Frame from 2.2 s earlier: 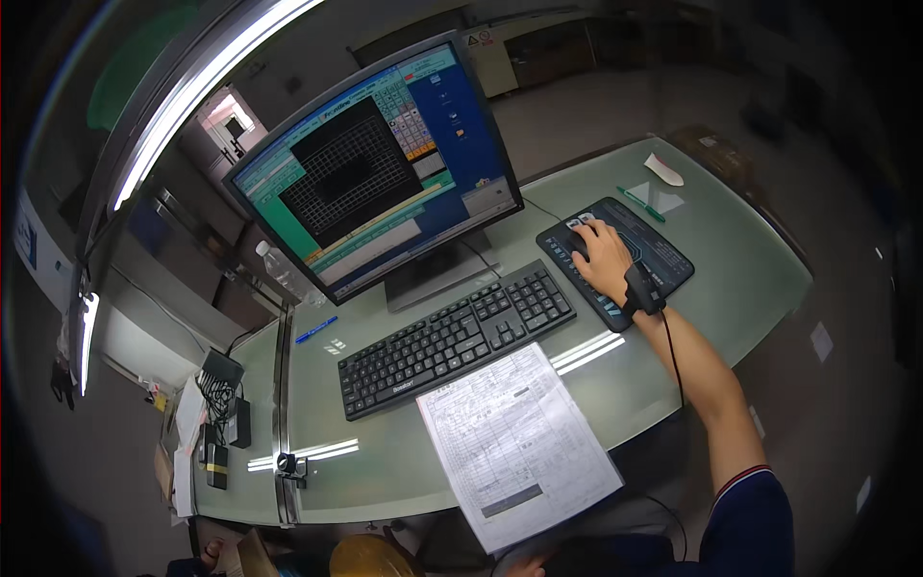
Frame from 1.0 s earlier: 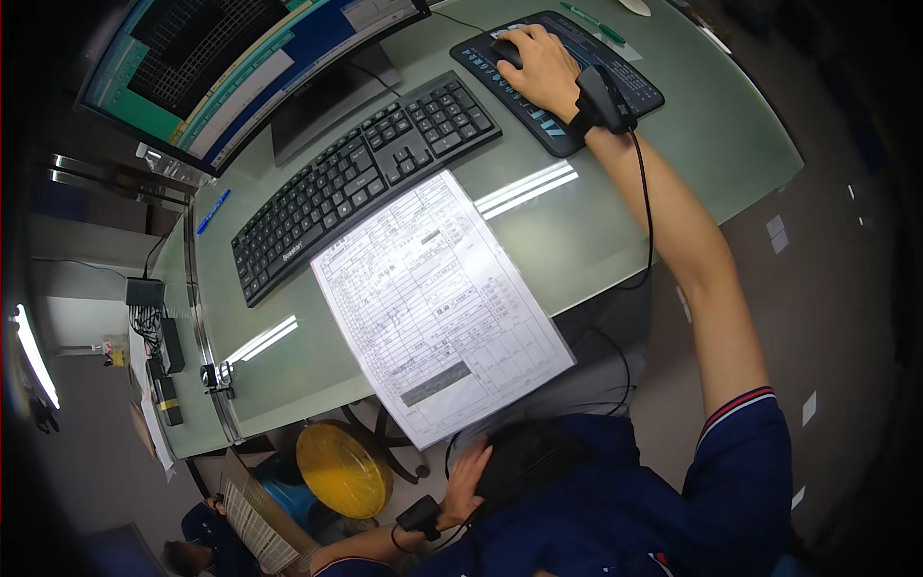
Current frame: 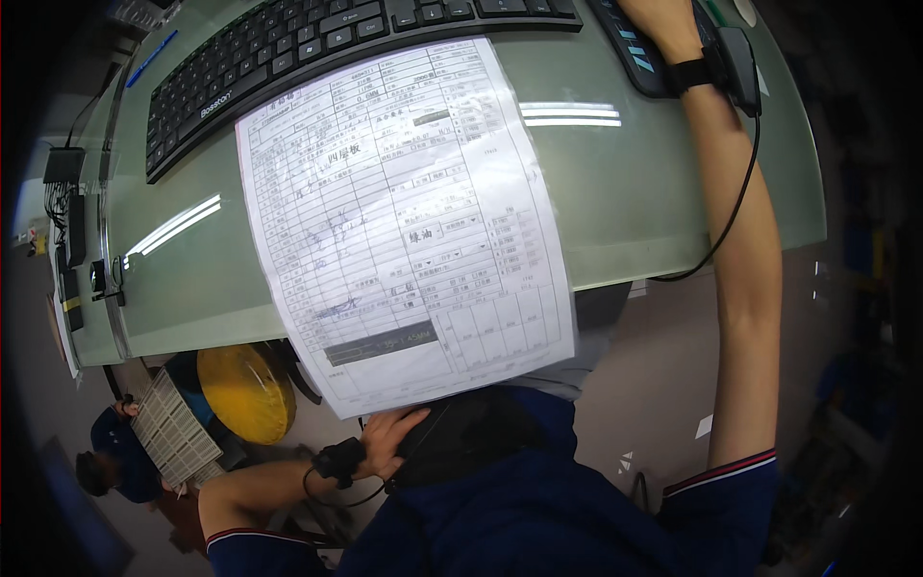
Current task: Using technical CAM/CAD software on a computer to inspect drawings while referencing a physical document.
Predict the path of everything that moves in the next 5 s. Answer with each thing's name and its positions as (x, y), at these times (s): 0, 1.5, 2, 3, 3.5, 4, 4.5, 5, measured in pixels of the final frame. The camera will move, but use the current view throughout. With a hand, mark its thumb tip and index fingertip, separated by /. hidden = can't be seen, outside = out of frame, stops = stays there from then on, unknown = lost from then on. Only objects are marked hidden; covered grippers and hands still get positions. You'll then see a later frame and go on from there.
left hand: (409, 464)/(421, 408) (404, 461)/(427, 410) (410, 457)/(430, 405) (408, 456)/(430, 404) (407, 437)/(421, 395) (310, 514)/(328, 471) unknown

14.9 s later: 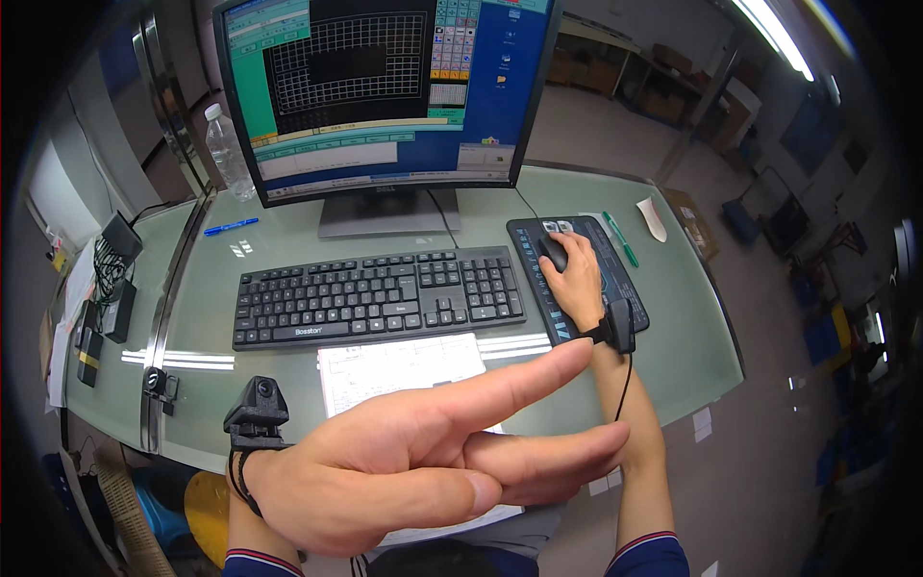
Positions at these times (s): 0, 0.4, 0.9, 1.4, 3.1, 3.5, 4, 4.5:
left hand: (489, 514)/(546, 362) (503, 516)/(555, 362) (504, 512)/(546, 368) (501, 498)/(529, 358) (497, 502)/(537, 359) (355, 265)/(574, 325) (366, 264)/(585, 333) (522, 379)/(533, 338)

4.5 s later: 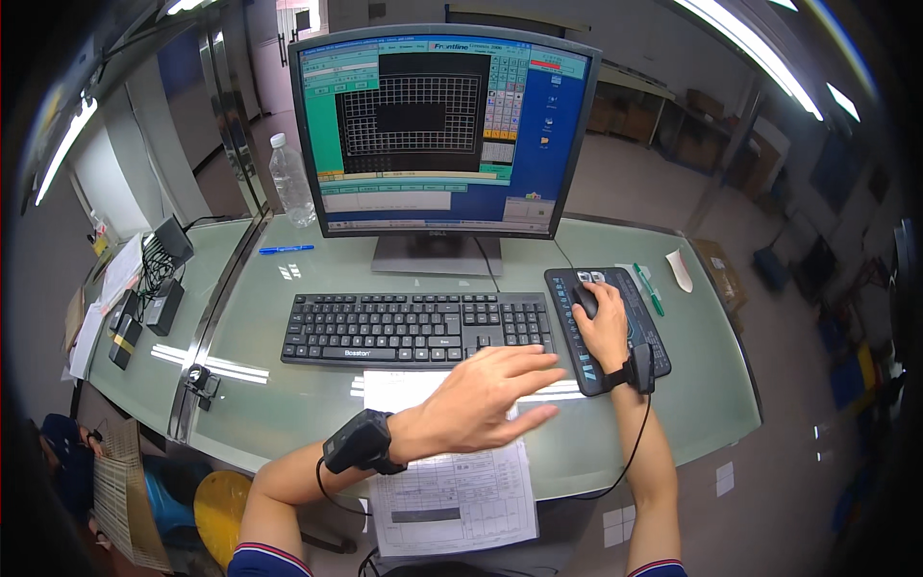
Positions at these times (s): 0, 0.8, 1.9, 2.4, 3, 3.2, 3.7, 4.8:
left hand: (548, 411)/(560, 375) (406, 337)/(421, 304) (444, 358)/(434, 358) (451, 357)/(441, 356) (453, 358)/(443, 357) (455, 357)/(446, 355) (462, 356)/(453, 352) (463, 352)/(456, 348)
right hand: (578, 308)/(588, 284) (579, 304)/(589, 281) (577, 301)/(587, 279) (582, 305)/(591, 283) (584, 306)/(592, 285) (586, 305)/(594, 283) (599, 301)/(605, 280) (598, 303)/(602, 281)

